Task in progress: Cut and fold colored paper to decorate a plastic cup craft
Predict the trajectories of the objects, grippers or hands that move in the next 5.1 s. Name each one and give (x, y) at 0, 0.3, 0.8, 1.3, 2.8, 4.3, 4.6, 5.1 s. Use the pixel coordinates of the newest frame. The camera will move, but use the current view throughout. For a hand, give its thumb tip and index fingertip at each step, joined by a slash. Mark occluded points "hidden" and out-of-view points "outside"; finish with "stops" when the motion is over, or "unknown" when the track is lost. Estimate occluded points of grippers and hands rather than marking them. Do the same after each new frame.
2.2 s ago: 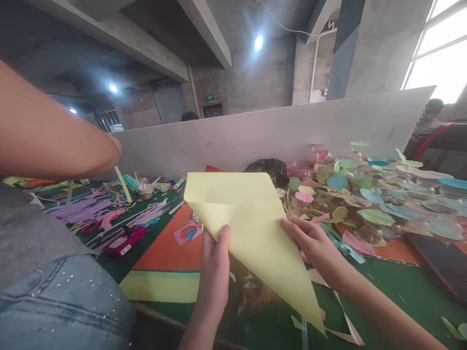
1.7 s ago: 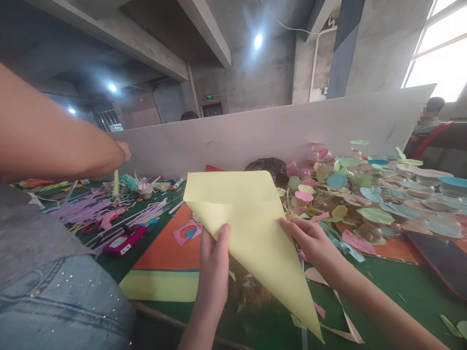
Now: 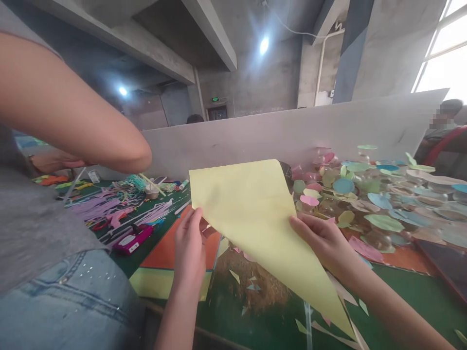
yellow paper sheet: (257, 219) (258, 214) (256, 210) (278, 198) (345, 201) (246, 198) (235, 202) (230, 217)
left hand: (203, 206)/(207, 203) (205, 209)/(209, 207) (212, 213)/(211, 217) (219, 208)/(217, 206) (265, 229)/(258, 218) (206, 215)/(208, 202) (204, 218)/(203, 205) (200, 222)/(199, 211)
right hand: (289, 218)/(294, 240) (290, 216)/(295, 234) (290, 215)/(286, 228) (307, 222)/(290, 228) (280, 229)/(275, 231) (312, 202)/(307, 220) (299, 206)/(290, 212) (279, 229)/(276, 238)

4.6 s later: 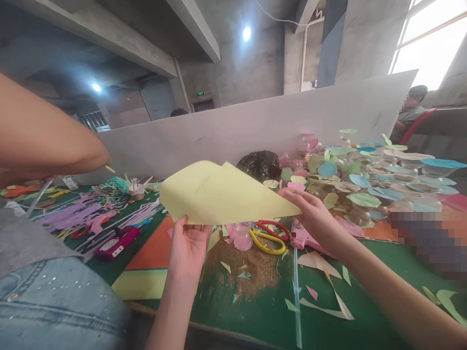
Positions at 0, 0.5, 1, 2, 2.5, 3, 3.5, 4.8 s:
yellow paper sheet: (219, 195) (215, 211) (205, 212) (202, 215) (205, 215) (203, 218) (204, 217) (200, 216)
left hand: (189, 215)/(186, 202) (184, 220)/(183, 208) (207, 219)/(199, 208) (203, 218)/(195, 209) (203, 218)/(196, 208) (213, 222)/(202, 210) (210, 221)/(201, 211) (199, 221)/(191, 210)
right hand: (282, 193)/(275, 200) (263, 218)/(262, 227) (257, 226)/(266, 241) (256, 224)/(275, 237) (257, 223)/(277, 235) (255, 225)/(273, 237) (255, 225)/(275, 238) (255, 228)/(273, 241)

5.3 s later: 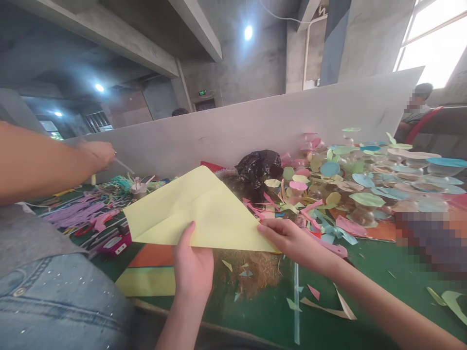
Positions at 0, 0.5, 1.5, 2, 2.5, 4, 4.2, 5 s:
yellow paper sheet: (197, 213) (200, 214) (199, 216) (198, 214) (201, 212) (198, 187) (204, 188) (216, 181)
left hand: (196, 221)/(187, 208) (197, 222)/(181, 208) (198, 222)/(185, 209) (197, 221)/(183, 208) (203, 218)/(194, 205) (241, 227)/(251, 239) (240, 227)/(249, 244) (233, 217)/(242, 236)
right hand: (257, 226)/(275, 240) (256, 227)/(271, 242) (255, 226)/(272, 241) (254, 225)/(274, 241) (256, 224)/(271, 241) (262, 217)/(276, 235) (263, 216)/(276, 234) (260, 220)/(274, 237)

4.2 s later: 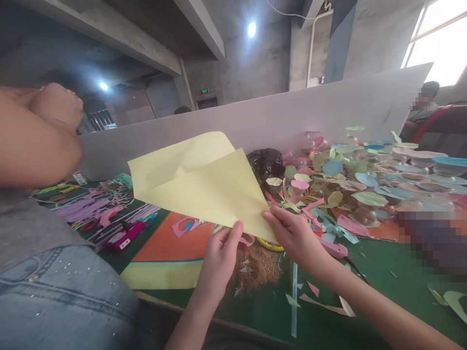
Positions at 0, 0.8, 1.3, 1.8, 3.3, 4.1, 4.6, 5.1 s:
yellow paper sheet: (206, 185) (218, 178) (246, 195) (241, 209) (222, 186) (219, 175) (222, 179) (241, 188)
left hand: (241, 224)/(249, 241) (234, 214)/(242, 233) (200, 209)/(207, 207) (211, 208)/(220, 203) (157, 214)/(169, 205) (228, 216)/(234, 232) (223, 207)/(229, 218) (241, 210)/(252, 222)
right hand: (264, 213)/(277, 231) (261, 217)/(274, 234) (269, 211)/(286, 228) (259, 225)/(279, 239) (267, 218)/(281, 232) (264, 220)/(283, 236) (261, 233)/(250, 234) (250, 240)/(246, 226)

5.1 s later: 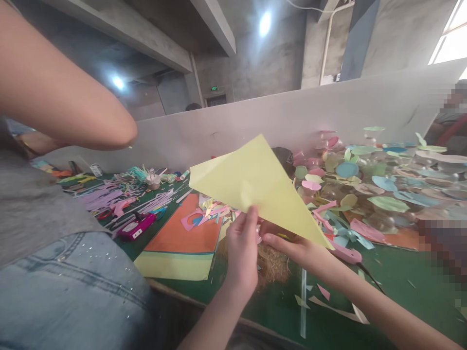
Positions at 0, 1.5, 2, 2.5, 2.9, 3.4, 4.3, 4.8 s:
yellow paper sheet: (254, 185) (222, 183) (231, 189) (220, 183) (229, 185) (225, 210) (241, 225) (223, 215)
left hand: (253, 207)/(263, 219) (232, 205)/(241, 217) (213, 201)/(221, 209) (182, 196)/(186, 204) (173, 200)/(185, 199) (172, 205)/(179, 193) (231, 233)/(220, 213) (215, 227)/(207, 213)
right hand: (262, 237)/(256, 223) (289, 203)/(273, 222) (288, 206)/(270, 225) (291, 202)/(276, 224) (294, 200)/(282, 221) (273, 220)/(262, 219) (277, 223)/(263, 222) (286, 224)/(281, 218)

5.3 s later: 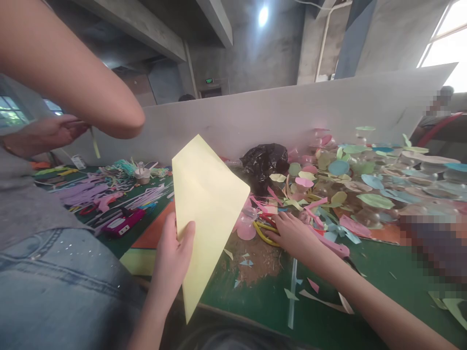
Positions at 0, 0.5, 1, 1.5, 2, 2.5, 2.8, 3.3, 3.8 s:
yellow paper sheet: (204, 206) (200, 201) (202, 205) (202, 204) (184, 202) stops
scissors with yellow and red handles: (266, 227) (264, 220) (292, 190) (277, 206) (265, 218) (271, 209) (269, 210) (268, 212) (284, 195)
clear plastic cup with pink paper disc: (246, 225) (246, 225) (272, 231) (266, 233) (261, 234) (260, 229) (253, 227) (254, 231) (265, 246)
left hand: (198, 222)/(189, 212) (191, 222)/(186, 212) (190, 221)/(186, 212) (192, 220)/(187, 209) (178, 221)/(169, 209) stops
right hand: (268, 229)/(272, 224) (286, 224)/(277, 230) (277, 199)/(289, 208) unknown

